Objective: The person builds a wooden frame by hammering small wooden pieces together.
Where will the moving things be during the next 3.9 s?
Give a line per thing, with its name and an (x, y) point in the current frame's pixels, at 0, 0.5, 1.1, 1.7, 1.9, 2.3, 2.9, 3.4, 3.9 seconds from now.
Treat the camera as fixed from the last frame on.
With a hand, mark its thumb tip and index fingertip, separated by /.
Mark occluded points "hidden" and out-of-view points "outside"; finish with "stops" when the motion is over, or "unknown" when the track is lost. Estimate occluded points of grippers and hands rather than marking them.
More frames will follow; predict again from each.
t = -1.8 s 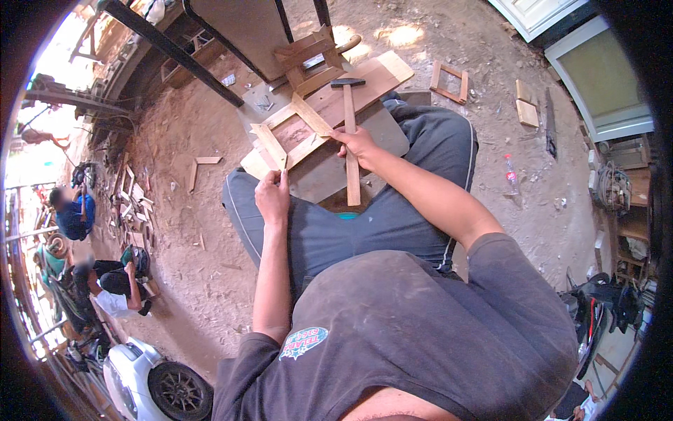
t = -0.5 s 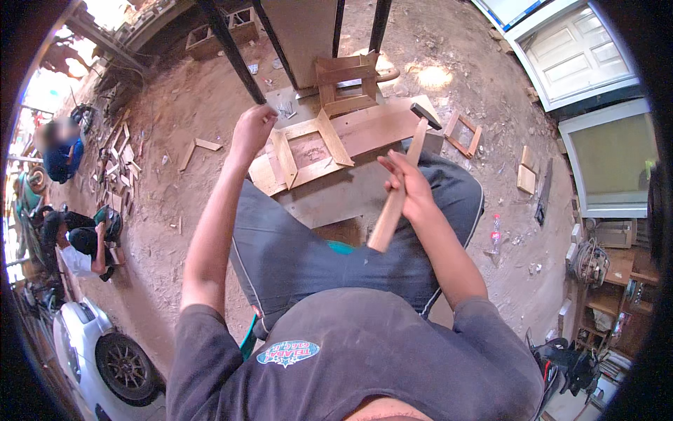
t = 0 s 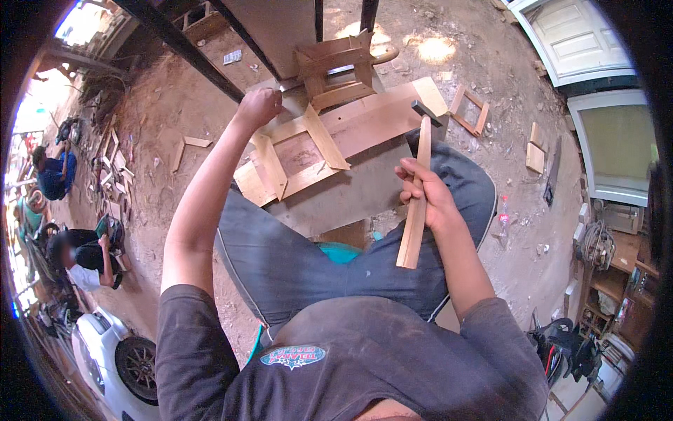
wooden-handled hammer: (421, 168) (423, 174) (415, 177) (389, 162) (382, 158) (376, 148) (374, 150) stops
left hand: (278, 105)/(274, 103) (278, 104)/(272, 105) (276, 107)/(271, 101) (247, 166)/(247, 162) (267, 188)/(263, 181) (272, 189)/(271, 182) (279, 192)/(278, 186) (276, 192)/(275, 187) (267, 193)/(270, 187)
right hand: (405, 160)/(406, 162) (407, 162)/(406, 164) (399, 162)/(400, 164) (366, 159)/(372, 161) (356, 157)/(368, 160) (349, 153)/(364, 153) (349, 157)/(361, 156) stops

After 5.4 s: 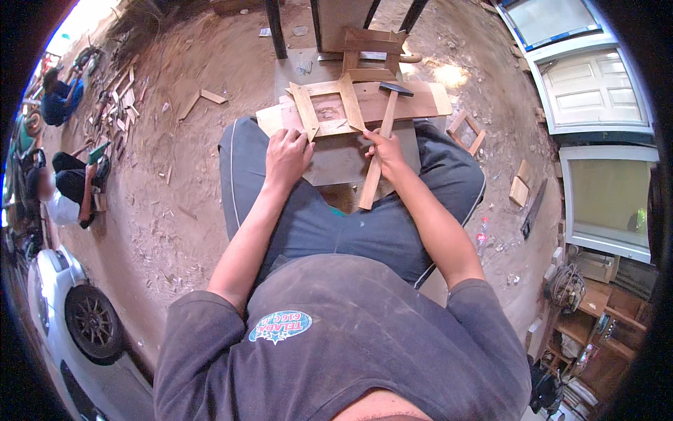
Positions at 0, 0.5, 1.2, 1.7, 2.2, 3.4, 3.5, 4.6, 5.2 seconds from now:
wooden-handled hammer: (386, 128) (386, 129) (386, 128) (386, 128) (385, 130) (383, 130) (384, 131) (383, 130) (398, 121)
left hand: (313, 145)/(306, 137) (313, 144)/(301, 133) (311, 143)/(300, 136) (307, 142)/(300, 136) (304, 143)/(299, 137) (301, 129)/(298, 123) (302, 129)/(299, 124) (306, 128)/(306, 123) (308, 130)/(304, 124)
right hand: (365, 129)/(372, 133) (365, 130)/(372, 133) (364, 130)/(370, 131) (364, 130)/(370, 132) (363, 131)/(370, 132) (361, 131)/(370, 133) (362, 131)/(370, 133) (361, 130)/(369, 131) (396, 113)/(385, 124)

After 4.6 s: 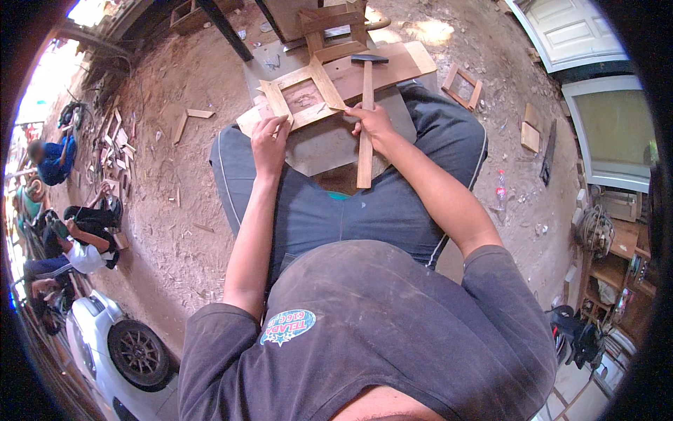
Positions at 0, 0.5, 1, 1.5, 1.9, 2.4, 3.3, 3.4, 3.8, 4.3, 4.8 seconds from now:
wooden-handled hammer: (368, 103) (379, 90) (339, 108) (332, 115) stops
left hand: (287, 122)/(286, 117) (290, 123)/(285, 118) (292, 125)/(287, 124) (292, 129)/(289, 126) (293, 129)/(290, 126) (293, 129)/(290, 126) (293, 128)/(290, 127) (292, 127)/(288, 125) (287, 139)/(281, 143) (295, 135)/(301, 145) (292, 133)/(300, 142)
right hand: (345, 108)/(355, 107) (375, 83)/(367, 97) (351, 114)/(358, 104) (336, 125)/(347, 116) (339, 123)/(349, 113) (339, 122)/(348, 114) (338, 124)/(349, 115) stops

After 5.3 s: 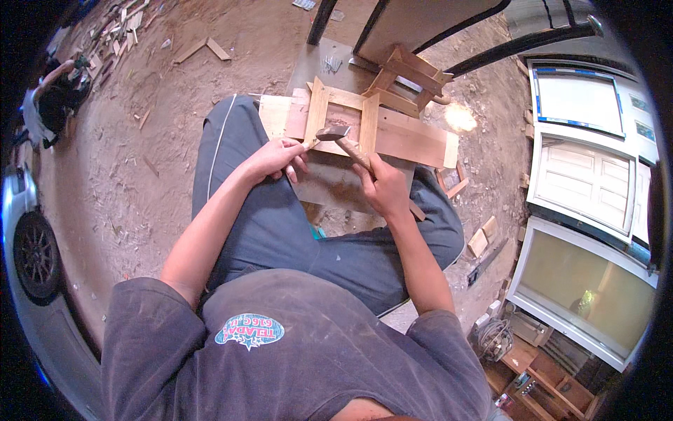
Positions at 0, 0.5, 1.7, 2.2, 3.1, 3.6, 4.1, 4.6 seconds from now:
left hand: (307, 146)/(305, 162) (336, 85)/(336, 75) (350, 104)/(348, 98) stops

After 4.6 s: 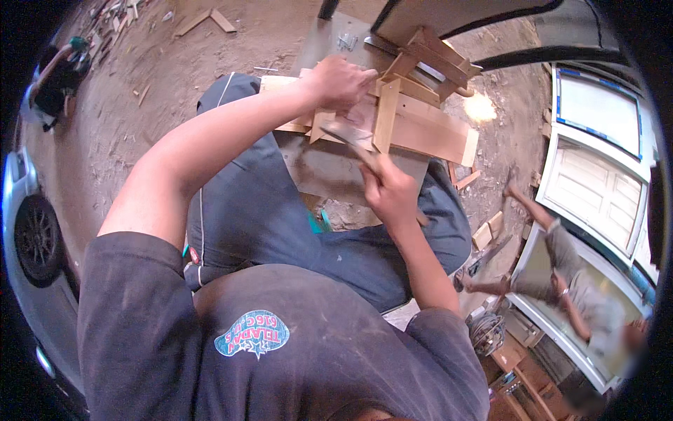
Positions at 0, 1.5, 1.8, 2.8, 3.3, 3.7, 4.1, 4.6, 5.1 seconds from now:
wooden-handled hammer: (368, 159) (424, 192) (428, 190) (402, 179) (381, 175) (401, 176) (416, 154) (427, 102) (447, 71)
light wooden frame: (354, 114) (361, 102) (390, 81) (346, 102) (348, 102) (353, 112) (357, 103) stops
left hand: (363, 86)/(365, 78) (315, 120)/(333, 106) (321, 72)/(332, 57) (301, 88)/(312, 99) (298, 84)/(284, 83) (348, 131)/(352, 98) (375, 123)/(358, 83) (377, 128)/(361, 88) (380, 131)/(362, 91)
right hand: (362, 168)/(376, 172) (434, 165)/(428, 173) (439, 166)/(433, 173) (403, 167)/(393, 167) (373, 171)/(365, 170) (396, 169)/(389, 161) (416, 139)/(405, 141) (427, 95)/(421, 106) (440, 73)/(437, 80)

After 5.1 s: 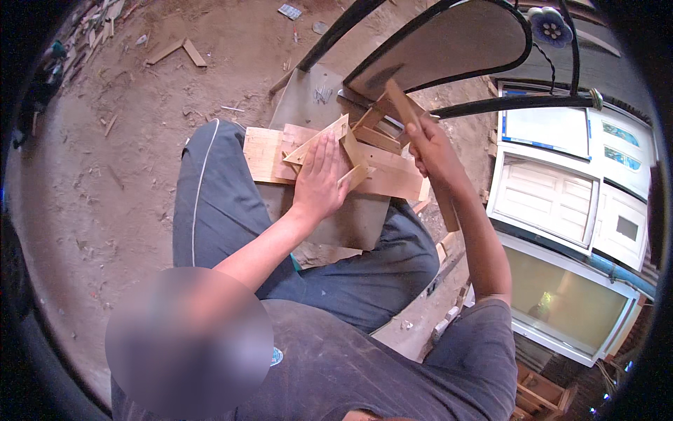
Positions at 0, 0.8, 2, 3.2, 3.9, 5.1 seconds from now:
wooden-handled hammer: (412, 126) (423, 117) (376, 161) (386, 168) (362, 162) (376, 180)
left hand: (348, 178)/(333, 142) (351, 181)/(336, 143) (350, 184)/(339, 147) (350, 182)/(337, 143) (350, 185)/(334, 137) (354, 194)/(348, 143)
right hand: (406, 130)/(402, 134) (408, 130)/(410, 137) (383, 174)/(390, 172) (385, 184)/(391, 189) (367, 177)/(372, 181) (373, 195)/(371, 194)

